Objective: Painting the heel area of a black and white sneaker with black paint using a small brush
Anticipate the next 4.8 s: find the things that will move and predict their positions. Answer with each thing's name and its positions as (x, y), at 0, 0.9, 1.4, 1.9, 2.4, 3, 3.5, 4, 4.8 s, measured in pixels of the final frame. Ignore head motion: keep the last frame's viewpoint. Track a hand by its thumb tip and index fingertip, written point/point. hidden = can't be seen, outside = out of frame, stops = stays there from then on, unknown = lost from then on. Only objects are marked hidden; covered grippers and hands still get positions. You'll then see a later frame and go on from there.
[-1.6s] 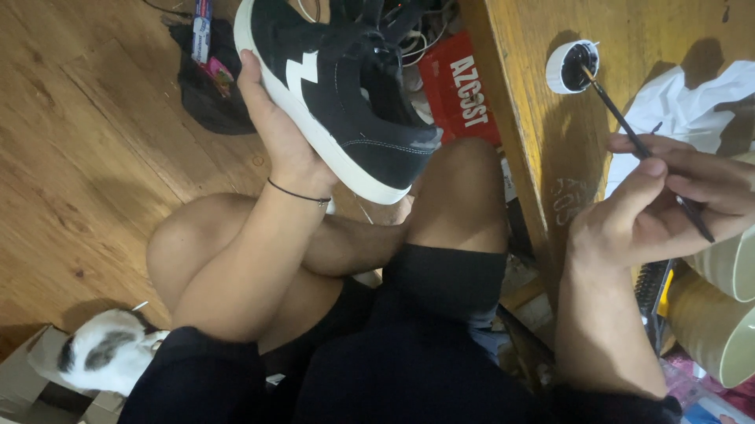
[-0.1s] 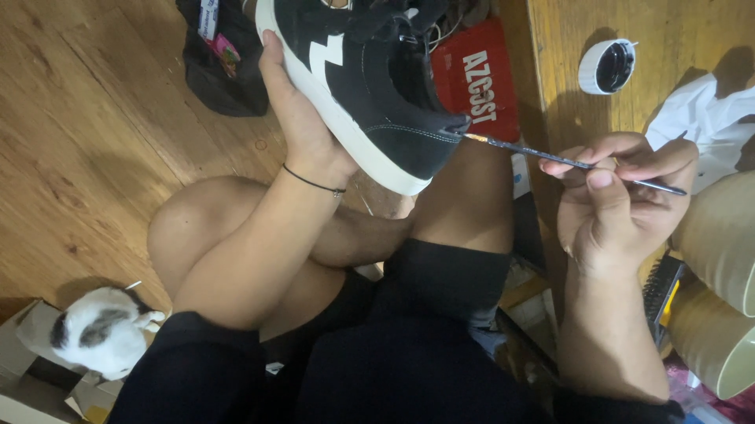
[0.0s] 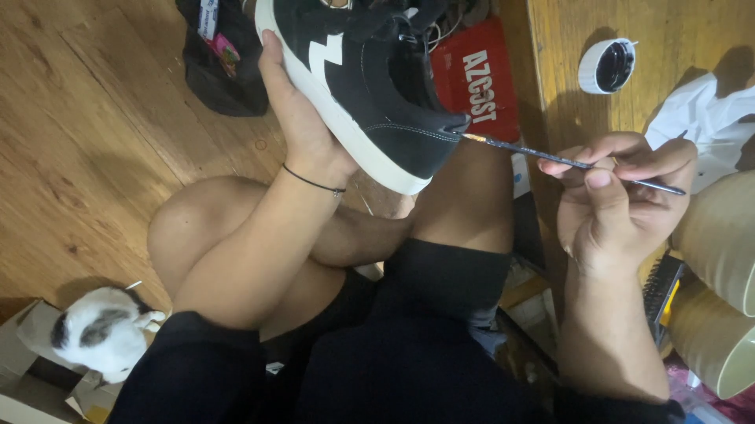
right hand: (593, 169)/(627, 173) (589, 169)/(625, 173) (595, 169)/(630, 174) (587, 172)/(619, 174) (586, 168)/(622, 174) (592, 169)/(626, 173) (595, 165)/(635, 173) (599, 166)/(630, 173) (612, 157)/(635, 168)

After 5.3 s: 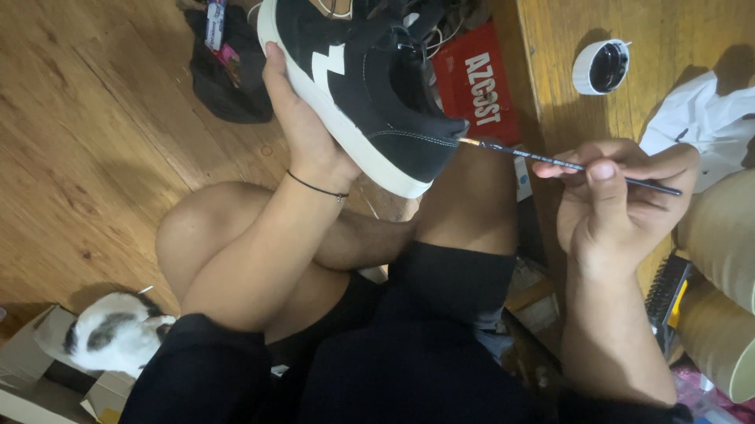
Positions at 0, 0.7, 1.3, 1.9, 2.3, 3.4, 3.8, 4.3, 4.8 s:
left hand: (275, 50)/(336, 27) (271, 48)/(330, 22) (274, 47)/(338, 21) (272, 48)/(329, 21) (270, 48)/(328, 20) (271, 48)/(330, 27) (270, 48)/(326, 23) (269, 46)/(324, 18) (261, 42)/(316, 14)
right hand: (599, 160)/(631, 172) (599, 172)/(633, 174) (592, 172)/(629, 177) (601, 165)/(636, 173) (600, 171)/(634, 174) (593, 175)/(627, 177) (598, 170)/(634, 176) (595, 173)/(629, 177) (604, 167)/(640, 173)

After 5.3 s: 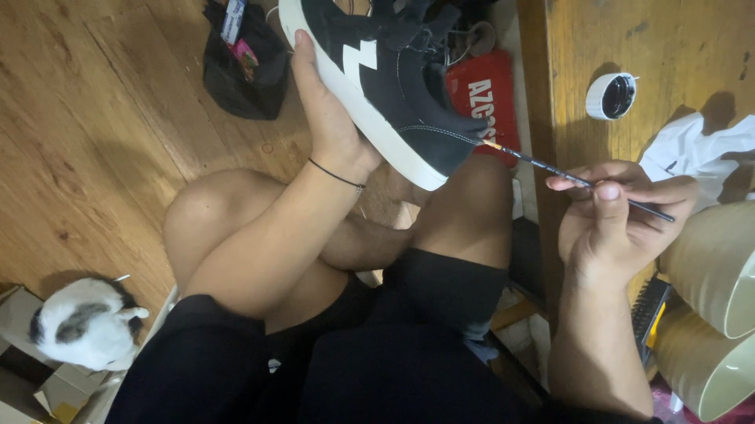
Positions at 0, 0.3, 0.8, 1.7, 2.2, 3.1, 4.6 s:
black and white sneaker: (381, 86) (381, 84) (381, 85) (383, 86) (380, 85) (377, 82) (370, 71)
small dark paintbrush: (573, 178) (573, 177) (575, 178) (578, 181) (594, 181) (675, 178) (586, 112)
left hand: (303, 38)/(353, 19) (302, 37)/(353, 20) (302, 36)/(352, 19) (302, 37)/(350, 15) (301, 38)/(355, 19) (309, 43)/(367, 20) (298, 46)/(370, 18)
right hand: (607, 186)/(638, 191) (606, 185)/(635, 192) (610, 185)/(641, 191) (609, 184)/(641, 193) (635, 185)/(660, 194) (691, 211)/(702, 208) (614, 116)/(634, 130)

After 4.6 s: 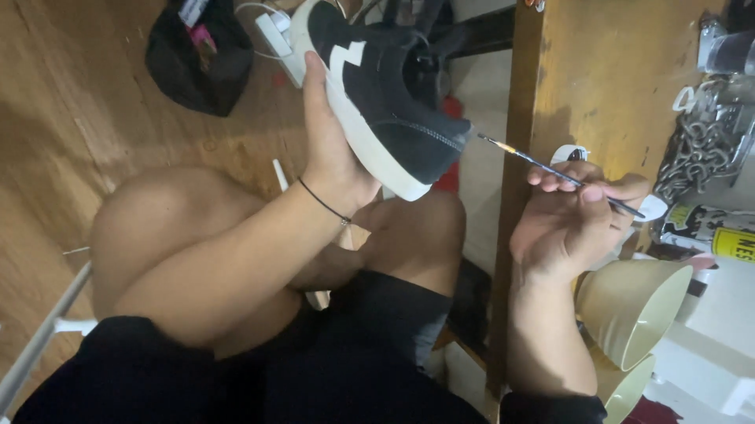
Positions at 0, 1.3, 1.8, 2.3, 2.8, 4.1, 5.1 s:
small dark paintbrush: (562, 175) (553, 180) (552, 182) (552, 183) (548, 184) (545, 187) (542, 187)
left hand: (312, 57)/(386, 50) (307, 50)/(398, 43) (305, 52)/(391, 44) (308, 54)/(393, 43) (307, 52)/(393, 44) (306, 55)/(374, 47) (303, 54)/(368, 39)
right hand: (585, 184)/(597, 197) (573, 187)/(594, 195) (571, 188)/(594, 198) (573, 190)/(595, 198) (571, 194)/(592, 201) (563, 193)/(586, 202) (558, 193)/(582, 203)

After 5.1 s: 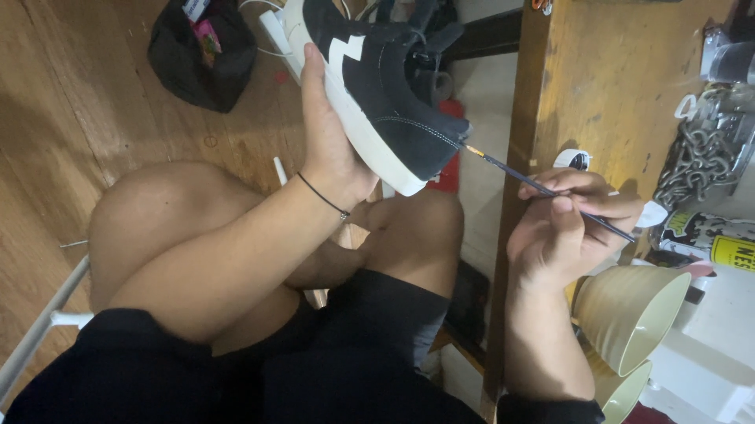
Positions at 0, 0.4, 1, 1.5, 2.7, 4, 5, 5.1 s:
small dark paintbrush: (546, 191) (549, 190) (551, 189) (550, 189) (548, 190) (539, 238) (697, 265) (691, 250)
right hand: (562, 198)/(585, 208) (565, 196)/(588, 207) (567, 197)/(592, 207) (567, 198)/(593, 209) (567, 203)/(591, 211) (548, 254)/(571, 268) (698, 252)/(729, 278) (688, 237)/(709, 262)

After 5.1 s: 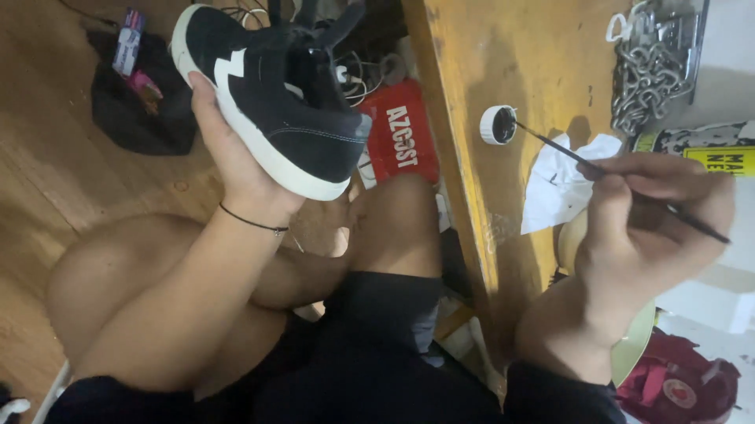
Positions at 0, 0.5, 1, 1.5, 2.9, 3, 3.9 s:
small dark paintbrush: (621, 183) (589, 164) (594, 164) (591, 163) (492, 179) stops
left hand: (195, 79)/(260, 44) (193, 79)/(256, 45) (192, 78)/(256, 43) (197, 76)/(266, 45) (206, 86)/(276, 61) (206, 82)/(271, 54) (209, 82)/(275, 59)
right hand: (616, 170)/(639, 191) (583, 157)/(596, 170) (584, 155)/(599, 166) (578, 155)/(600, 165) (504, 188)/(539, 192) (505, 182)/(533, 182) (498, 182)/(534, 183)

